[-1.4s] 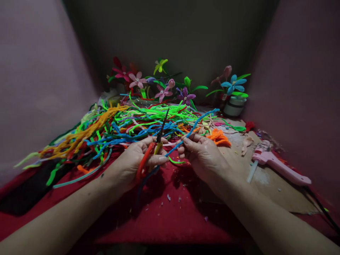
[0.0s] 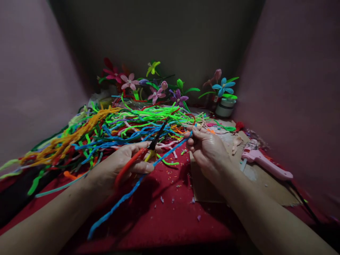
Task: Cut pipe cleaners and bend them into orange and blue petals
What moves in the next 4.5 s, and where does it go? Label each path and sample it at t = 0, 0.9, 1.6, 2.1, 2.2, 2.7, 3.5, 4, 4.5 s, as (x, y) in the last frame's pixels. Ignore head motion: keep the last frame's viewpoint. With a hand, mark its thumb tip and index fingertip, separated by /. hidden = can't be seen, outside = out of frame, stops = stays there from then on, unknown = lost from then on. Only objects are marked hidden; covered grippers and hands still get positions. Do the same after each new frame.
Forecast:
blue pipe cleaner: (149, 169) (178, 137) (160, 147) (163, 134) (164, 135) (154, 134) (153, 133) (151, 134) (149, 133)
right hand: (191, 129)/(190, 129) (180, 128)/(179, 133) (161, 145)/(164, 151) (159, 155)/(161, 161) (160, 160)/(159, 165) (163, 157)/(162, 165) (163, 148)/(162, 158) (162, 157)/(168, 161) (164, 151)/(166, 149)

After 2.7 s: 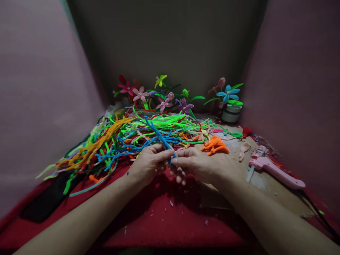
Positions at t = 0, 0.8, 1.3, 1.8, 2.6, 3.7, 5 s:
blue pipe cleaner: (164, 142) (163, 142) (161, 143) (160, 142) (167, 149) (170, 162) (173, 149)
left hand: (175, 151)/(173, 154) (174, 150)/(172, 153) (172, 149)/(167, 151) (170, 147)/(167, 148) (174, 152)/(169, 157) (168, 162)/(174, 163) (173, 158)/(169, 164)
right hand: (172, 164)/(172, 171) (173, 156)/(172, 165) (171, 163)/(177, 167) (173, 158)/(175, 156) (173, 160)/(173, 162) (173, 163)/(176, 167) (173, 165)/(173, 172)

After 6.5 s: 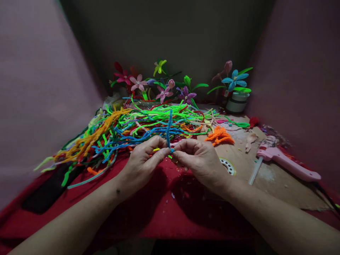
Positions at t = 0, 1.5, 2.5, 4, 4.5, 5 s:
blue pipe cleaner: (169, 139) (173, 162) (171, 165) (176, 154) stops
left hand: (169, 149)/(166, 155) (171, 151)/(167, 160) (172, 152)/(167, 156) (177, 152)/(175, 155) (177, 152)/(171, 160) (178, 155)/(175, 166)
right hand: (173, 154)/(172, 155) (173, 156)/(173, 163) (170, 162)/(172, 167) (174, 147)/(173, 150) stops

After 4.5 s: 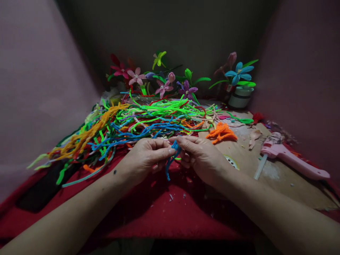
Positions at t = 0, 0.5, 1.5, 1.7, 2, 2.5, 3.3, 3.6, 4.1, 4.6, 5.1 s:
blue pipe cleaner: (174, 152) (175, 153) (176, 150) (176, 151) (178, 149) (177, 147) (183, 145) (183, 145) (182, 149) stops
left hand: (177, 150)/(171, 158) (179, 152)/(176, 164) (181, 156)/(176, 168) (181, 154)/(177, 163) (180, 154)/(178, 162) (180, 153)/(174, 162) (175, 159)/(184, 157) (172, 160)/(187, 162) (172, 153)/(178, 152) (173, 157)/(175, 159) (175, 157)/(181, 148)
right hand: (175, 140)/(174, 147) (175, 141)/(176, 148) (177, 139)/(184, 149) (178, 139)/(184, 149) (180, 138)/(183, 145) (175, 144)/(180, 149) (182, 137)/(185, 139) (180, 139)/(186, 140) (177, 144)/(179, 145) (177, 149)/(178, 155) (177, 146)/(181, 152)

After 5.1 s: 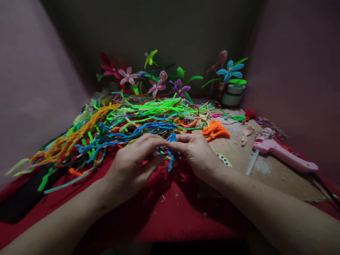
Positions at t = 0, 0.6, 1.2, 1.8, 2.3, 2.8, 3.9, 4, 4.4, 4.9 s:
blue pipe cleaner: (171, 149) (169, 148) (166, 150) (171, 150) (169, 149) (169, 150) (170, 145) (171, 145) (166, 142) (165, 138)
left hand: (165, 156)/(171, 146) (172, 155)/(165, 141) (171, 159)/(167, 136) (170, 163)/(173, 147) (168, 153)/(168, 149) (170, 151)/(167, 157) (172, 152)/(170, 155) (171, 153)/(169, 156) (163, 145)/(160, 150) (164, 148)/(164, 148)
right hand: (168, 144)/(172, 151) (165, 144)/(173, 154) (162, 152)/(168, 157) (167, 144)/(168, 145) (166, 144)/(167, 146) (165, 142)/(167, 145) (169, 151)/(167, 149) (170, 152)/(168, 150) (159, 153)/(163, 151) (168, 138)/(173, 140)

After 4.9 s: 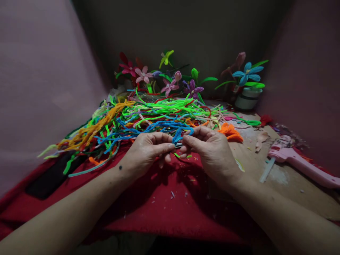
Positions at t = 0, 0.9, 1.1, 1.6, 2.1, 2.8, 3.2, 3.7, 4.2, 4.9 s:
blue pipe cleaner: (179, 136) (181, 139) (181, 139) (183, 146) (180, 148) (183, 149) (181, 140) (175, 145) (175, 149) (177, 142)
left hand: (178, 145)/(176, 146) (180, 148)/(181, 149) (179, 149)/(178, 150) (177, 155)/(174, 156) (175, 159)/(170, 159) (184, 154)/(175, 160) (182, 144)/(174, 147) (177, 138)/(175, 140) (179, 140)/(175, 147) (177, 147)/(175, 150)
right hand: (183, 136)/(188, 139) (175, 146)/(181, 149) (178, 142)/(179, 142) (184, 133)/(186, 142) (181, 135)/(189, 145) (183, 135)/(187, 148) (178, 138)/(185, 148) (171, 148)/(178, 161) (171, 153)/(175, 162) (176, 149)/(182, 156)

